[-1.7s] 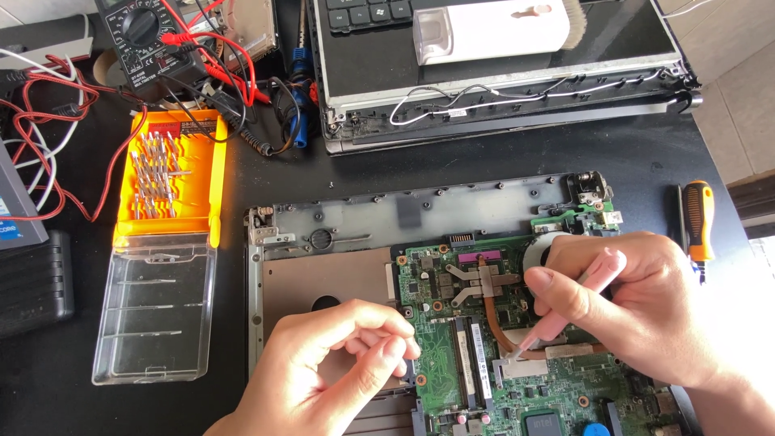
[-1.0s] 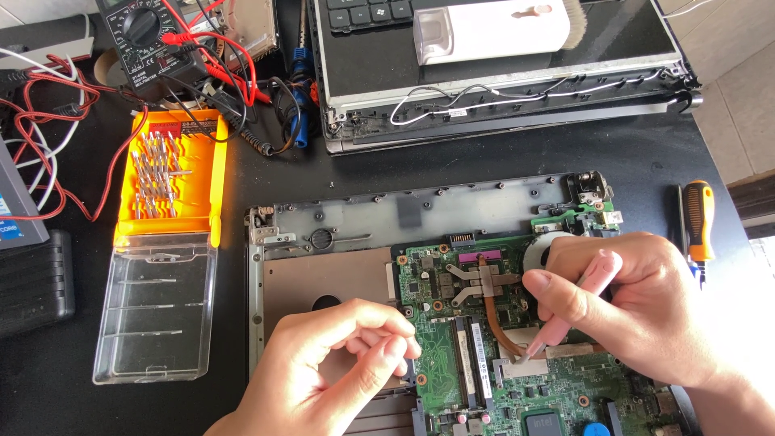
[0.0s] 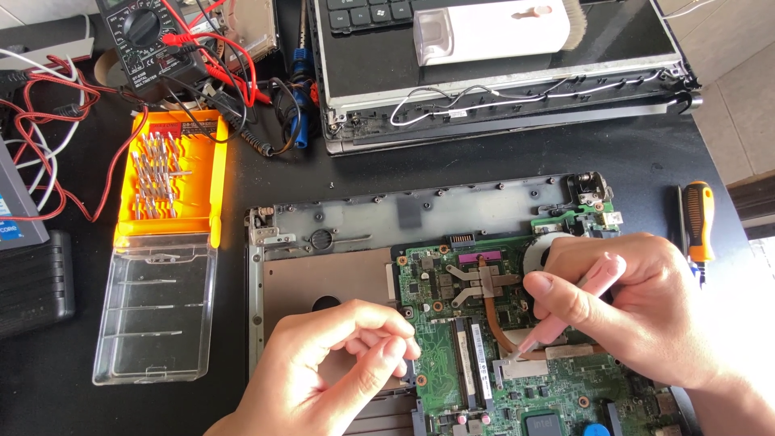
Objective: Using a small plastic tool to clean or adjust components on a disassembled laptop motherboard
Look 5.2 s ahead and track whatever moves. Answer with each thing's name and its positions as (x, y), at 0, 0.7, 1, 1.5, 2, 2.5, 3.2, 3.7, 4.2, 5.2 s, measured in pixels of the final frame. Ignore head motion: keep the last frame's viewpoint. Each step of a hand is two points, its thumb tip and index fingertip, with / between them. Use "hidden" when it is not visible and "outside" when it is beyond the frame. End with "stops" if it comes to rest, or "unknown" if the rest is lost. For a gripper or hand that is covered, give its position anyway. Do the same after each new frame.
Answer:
right hand: (529, 280)/(534, 345) (527, 299)/(530, 354) (524, 300)/(532, 360) (525, 300)/(532, 355) (522, 305)/(526, 353) (522, 306)/(530, 361) (523, 308)/(530, 360) (522, 307)/(530, 356) (524, 300)/(538, 354) (527, 297)/(544, 358)

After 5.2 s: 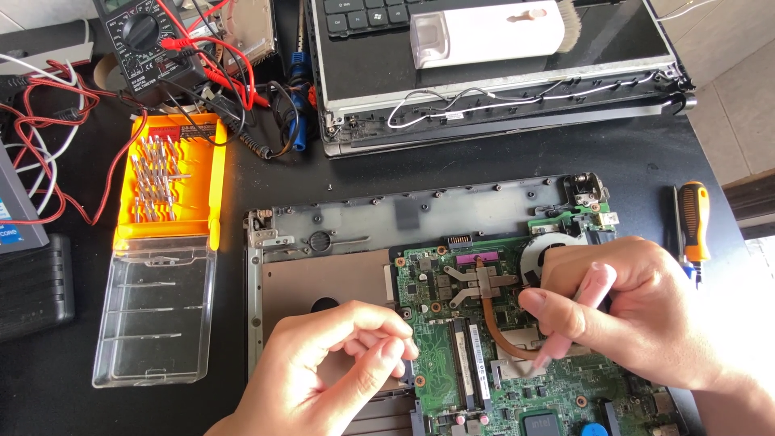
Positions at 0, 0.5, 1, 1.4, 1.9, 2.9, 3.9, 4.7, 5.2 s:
pink plastic cleaning pen: (573, 319) (571, 315) (576, 316) (577, 316) (580, 315) (576, 313) (577, 318) (579, 281) (579, 280)
right hand: (523, 297)/(540, 358) (527, 292)/(535, 353) (530, 287)/(552, 362) (530, 285)/(562, 363) (534, 283)/(571, 364) (534, 280)/(554, 356) (530, 291)/(544, 363) (559, 240)/(524, 311) (557, 241)/(529, 309)

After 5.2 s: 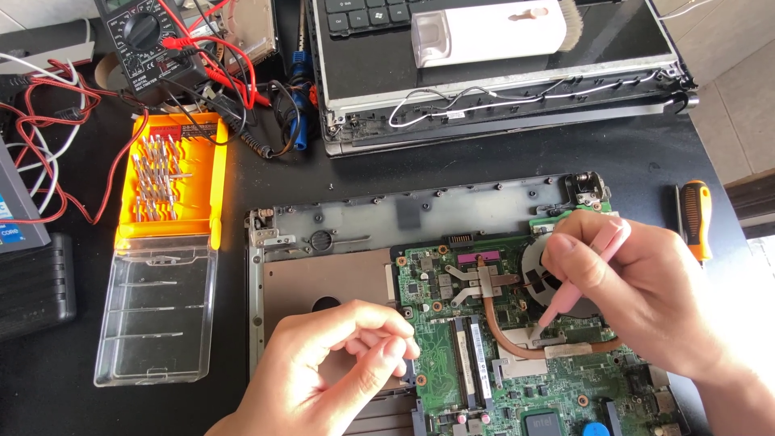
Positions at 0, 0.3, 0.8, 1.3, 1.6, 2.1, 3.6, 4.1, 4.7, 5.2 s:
right hand: (558, 239)/(530, 308) (547, 244)/(527, 314) (548, 246)/(533, 299) (553, 242)/(544, 292) (550, 248)/(531, 303) (558, 242)/(539, 297) (550, 245)/(528, 301) (556, 240)/(533, 303) stops

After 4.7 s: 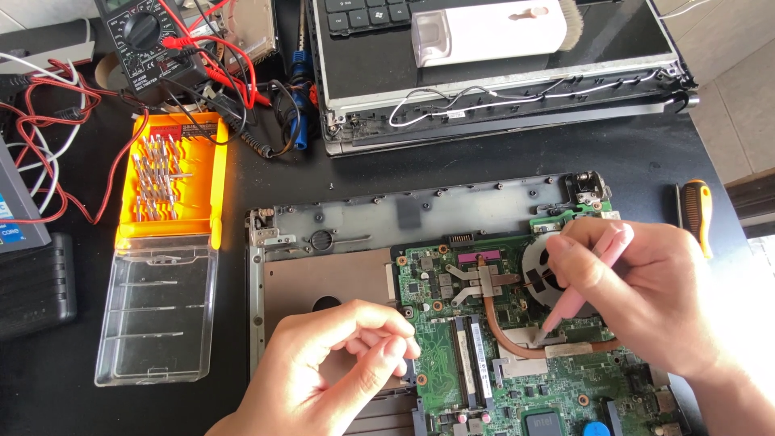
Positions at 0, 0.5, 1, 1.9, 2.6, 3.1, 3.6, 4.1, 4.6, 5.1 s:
pink plastic cleaning pen: (585, 282) (591, 278) (594, 269) (587, 284) (592, 280) (596, 279) (602, 276) stops
right hand: (551, 240)/(537, 310) (561, 238)/(538, 306) (565, 235)/(556, 294) (556, 242)/(539, 313) (565, 236)/(551, 318) (569, 235)/(559, 319) (573, 231)/(569, 319) (579, 229)/(567, 313) stops

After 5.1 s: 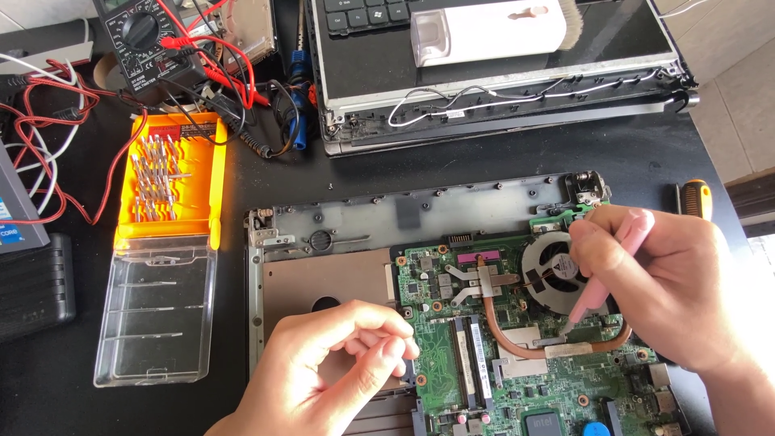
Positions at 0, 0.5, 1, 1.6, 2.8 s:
right hand: (582, 226)/(564, 309) (568, 233)/(558, 314) (568, 233)/(556, 312) (570, 234)/(555, 318) (532, 277)/(544, 286)

